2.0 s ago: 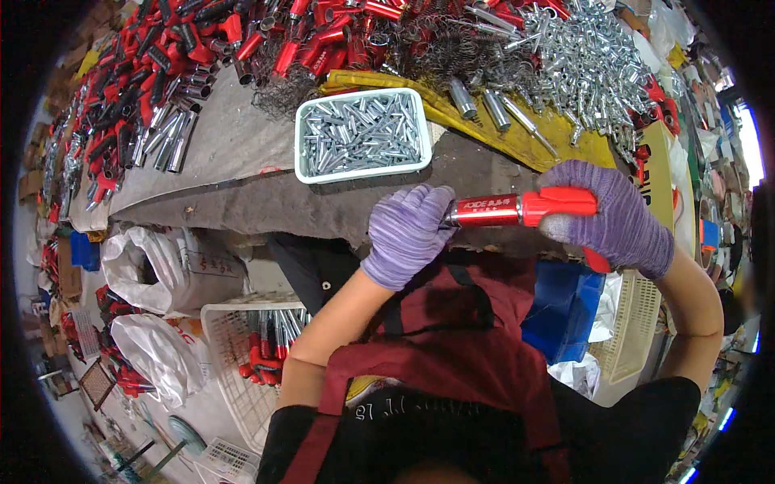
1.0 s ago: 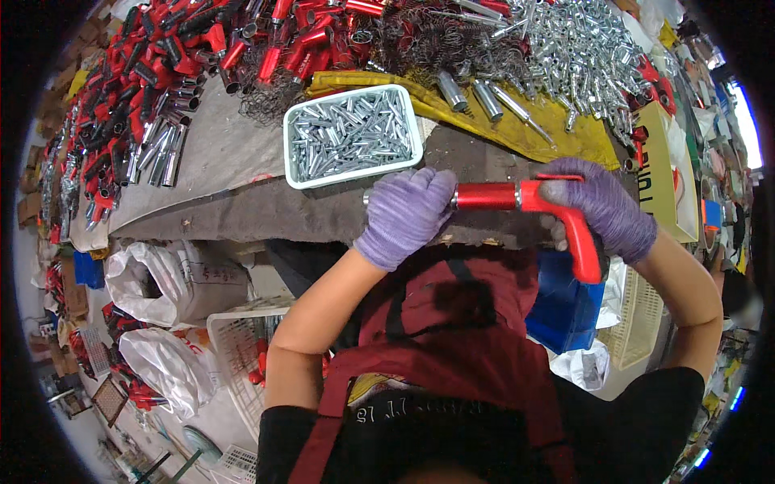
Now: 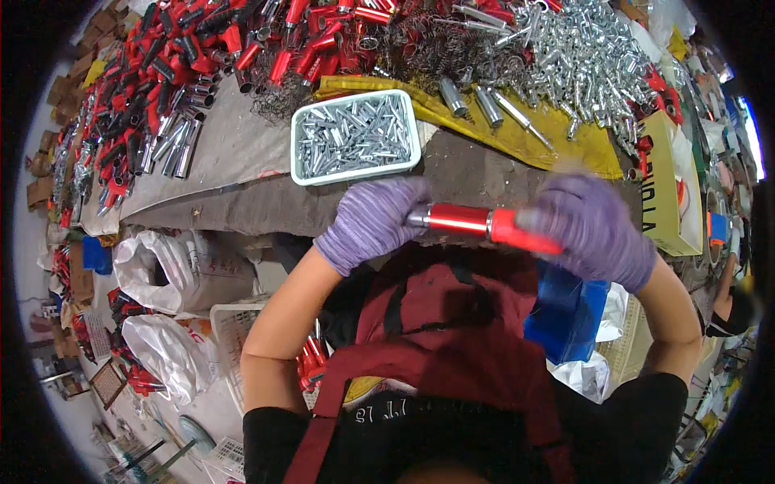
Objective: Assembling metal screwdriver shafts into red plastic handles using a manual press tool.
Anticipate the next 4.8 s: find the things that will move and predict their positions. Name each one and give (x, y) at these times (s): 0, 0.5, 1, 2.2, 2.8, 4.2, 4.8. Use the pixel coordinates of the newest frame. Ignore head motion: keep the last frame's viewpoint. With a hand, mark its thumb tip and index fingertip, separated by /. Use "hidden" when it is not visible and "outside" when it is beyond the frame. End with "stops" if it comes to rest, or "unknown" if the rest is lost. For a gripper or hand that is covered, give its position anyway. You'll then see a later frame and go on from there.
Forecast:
red pistol-grip tool with chrome barrel: (475, 221) (478, 199) (474, 209) (427, 216) (436, 222) (447, 225) (469, 206)
left hand: (423, 215)/(419, 195) (427, 219)/(425, 196) (422, 219)/(418, 195) (327, 175)/(345, 133) (456, 231)/(444, 238) (461, 249)/(460, 219) (481, 230)/(474, 216)
right hand: (533, 254)/(525, 194) (529, 213)/(541, 174) (531, 226)/(515, 216) (510, 289)/(490, 223) (560, 87)/(559, 85) (602, 57)/(607, 56) (526, 185)/(508, 152)

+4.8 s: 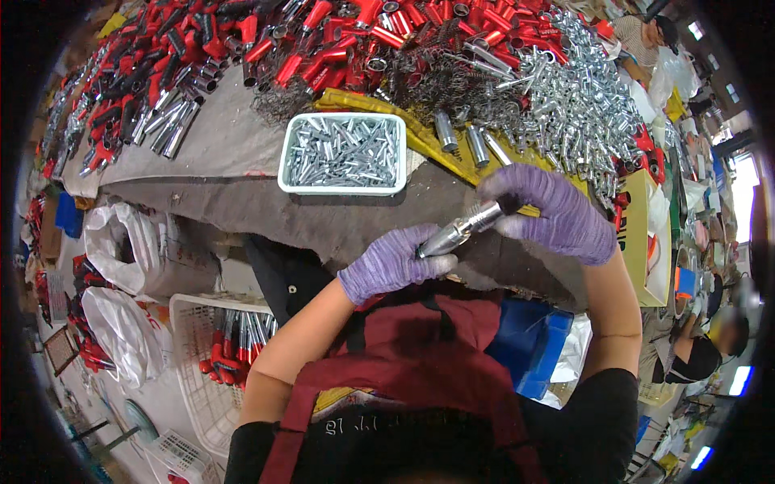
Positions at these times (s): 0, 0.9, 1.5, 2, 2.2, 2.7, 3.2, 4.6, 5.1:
red pistol-grip tool with chrome barrel: (443, 240) (432, 264) (428, 268) (431, 273) (428, 269) (427, 284) (355, 311) (378, 298) (369, 282)
small steel nozzle: (506, 203) (497, 242) (492, 253) (496, 262) (488, 259) (470, 280) hidden hidden hidden
left hand: (451, 264)/(446, 249) (457, 282)/(443, 259) (458, 288)/(444, 262) (454, 296)/(442, 264) (453, 294)/(441, 264) (445, 307)/(436, 281) (416, 320)/(417, 309) (405, 312)/(415, 313) (383, 296)/(387, 294)
right hand: (502, 228)/(489, 195) (486, 264)/(492, 227) (492, 271)/(488, 227) (473, 290)/(478, 247) (472, 292)/(471, 243) (451, 313)/(449, 266) (362, 313)/(367, 291) (404, 325)/(406, 298) (397, 303)/(398, 282)

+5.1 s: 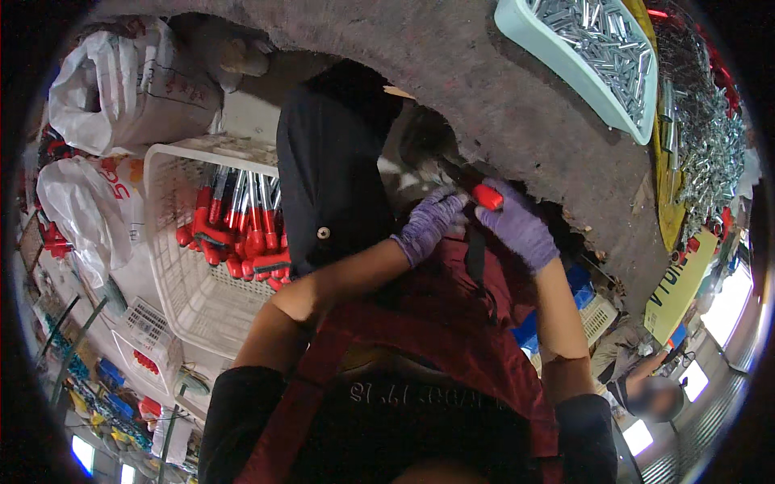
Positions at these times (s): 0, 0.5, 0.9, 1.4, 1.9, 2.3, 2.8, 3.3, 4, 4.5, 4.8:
red pistol-grip tool with chrome barrel: (470, 185) hidden hidden hidden (512, 239) (357, 305) (225, 264) (233, 215) (247, 233) stops
small steel nozzle: hidden hidden hidden hidden (458, 168) (219, 131) hidden hidden hidden hidden hidden
left hand: (462, 200)/(465, 197) (492, 241)/(488, 237) (503, 245)/(509, 229) (469, 217)/(479, 200) (438, 112)/(456, 114) (250, 132)/(302, 117) (243, 250)/(230, 232) (252, 222)/(236, 212) (351, 314)/(332, 299) (510, 192)/(494, 173) (499, 263)/(485, 248)
right hand: (479, 216)/(485, 190) (433, 198)/(431, 170) (463, 223)/(468, 195) (457, 210)/(464, 180) (530, 265)/(519, 243) (467, 271)/(435, 235) (472, 273)/(471, 243) (507, 303)/(517, 280) (496, 325)/(501, 320) (552, 211)/(555, 204) (541, 291)/(541, 293)

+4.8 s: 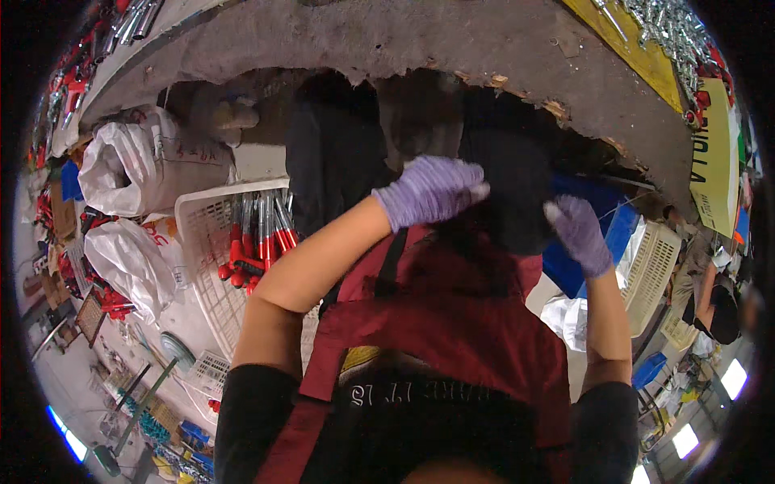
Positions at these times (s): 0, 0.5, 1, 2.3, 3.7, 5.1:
short steel sleeve: outside outside outside (501, 39) (485, 98) (384, 39)
stepped steel rod: (610, 19) (610, 19) (610, 19) outside (423, 88) hidden
left hand: (482, 192)/(465, 185) (302, 114)/(278, 114) (297, 210)/(289, 212) (555, 36)/(539, 43) (463, 143)/(442, 109) (373, 54)/(386, 76)
right hand: (544, 207)/(551, 213) (379, 176)/(398, 166) (376, 258)/(385, 248) (594, 18)/(595, 7) outside unknown

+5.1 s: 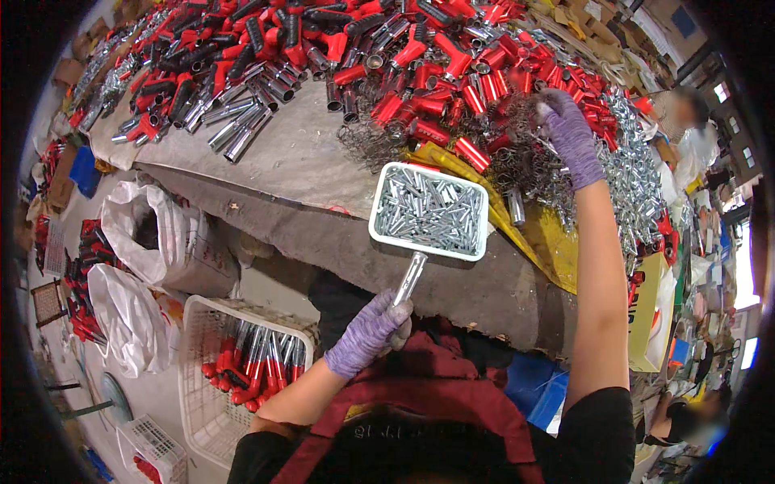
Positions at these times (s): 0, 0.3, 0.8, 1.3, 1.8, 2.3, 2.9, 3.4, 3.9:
short steel sleeve: (411, 277) (412, 278) (414, 273) (371, 241) (282, 268) (302, 271) (429, 298) hidden hidden
stepped steel rod: hidden hidden hidden hidden (289, 312) (310, 324) (406, 317) hidden hidden
chrome barrel tube: (248, 136) (248, 136) (248, 136) (248, 136) (254, 143) (325, 168) (478, 246) (446, 312) (414, 279)
wide wire spring: hidden (531, 115) (475, 153) (372, 227) (280, 256) (300, 263) (436, 290) hidden hidden
left hand: (409, 306)/(409, 312) (411, 304)/(409, 310) (412, 298)/(407, 287) (382, 269)/(374, 246) (270, 293)/(294, 284) (294, 298)/(308, 284) (409, 326)/(404, 309) (434, 325)/(441, 316) (409, 303)/(416, 286)
right hand: (536, 106)/(538, 94) (527, 123)/(531, 113) (514, 204)/(494, 192) (380, 214)/(383, 207) (264, 135)/(254, 127) (350, 181)/(346, 148) (511, 220)/(499, 195) (451, 276)/(452, 265) (419, 211)/(416, 190)

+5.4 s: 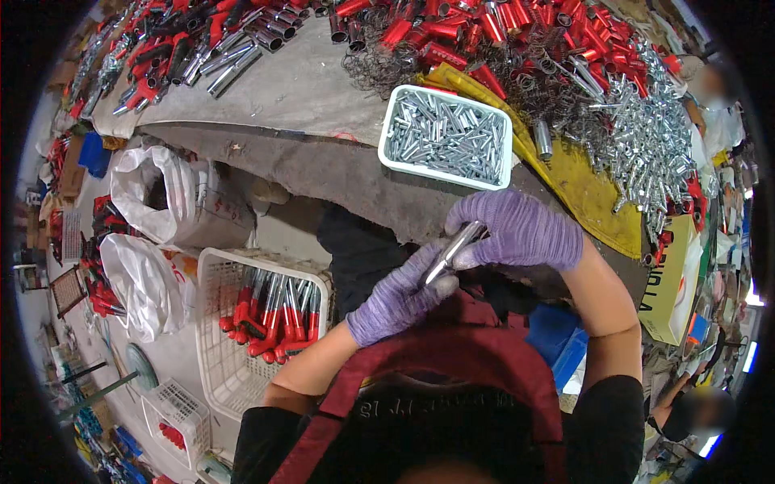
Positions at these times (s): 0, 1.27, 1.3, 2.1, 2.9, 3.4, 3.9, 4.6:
chrome barrel tube: (453, 250) hidden hidden (369, 134) (371, 132) (370, 141) (361, 153) (378, 149)
red metal sleeve: (488, 81) (422, 161) (416, 152) (408, 109) (413, 107) (407, 116) (401, 136) (422, 138)
red and black pistol-grip handle: hidden hidden hidden hidden hidden hidden outside (483, 66)
narrow dark coil spring: hidden hidden hidden hidden (427, 64) (431, 76) (423, 97) hidden
left hand: (449, 284)/(443, 242) (427, 199)/(411, 140) (420, 187)/(402, 128) (400, 140)/(377, 99) (399, 142)/(379, 104) (395, 145)/(370, 116) (396, 157)/(365, 128) (411, 173)/(395, 130)
right hand: (465, 259)/(456, 228) (468, 94)/(466, 78) (474, 65)/(479, 60) (495, 44)/(505, 39) (466, 51)/(449, 33) outside outside (518, 114)/(472, 40)

